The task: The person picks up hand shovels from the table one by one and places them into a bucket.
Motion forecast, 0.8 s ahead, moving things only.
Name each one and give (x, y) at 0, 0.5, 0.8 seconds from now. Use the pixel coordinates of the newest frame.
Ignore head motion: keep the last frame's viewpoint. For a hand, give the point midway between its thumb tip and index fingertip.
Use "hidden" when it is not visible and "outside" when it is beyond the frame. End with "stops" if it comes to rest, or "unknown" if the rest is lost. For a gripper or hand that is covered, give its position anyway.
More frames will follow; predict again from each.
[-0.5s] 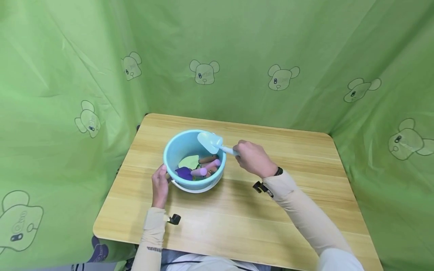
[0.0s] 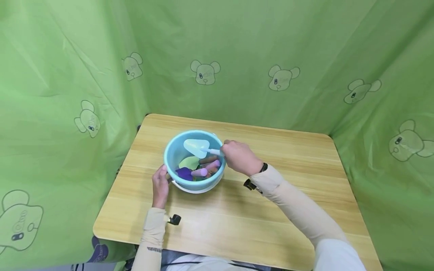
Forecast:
light blue hand shovel: (204, 150) (195, 159) (194, 162)
right hand: (236, 155) (219, 162) (214, 164)

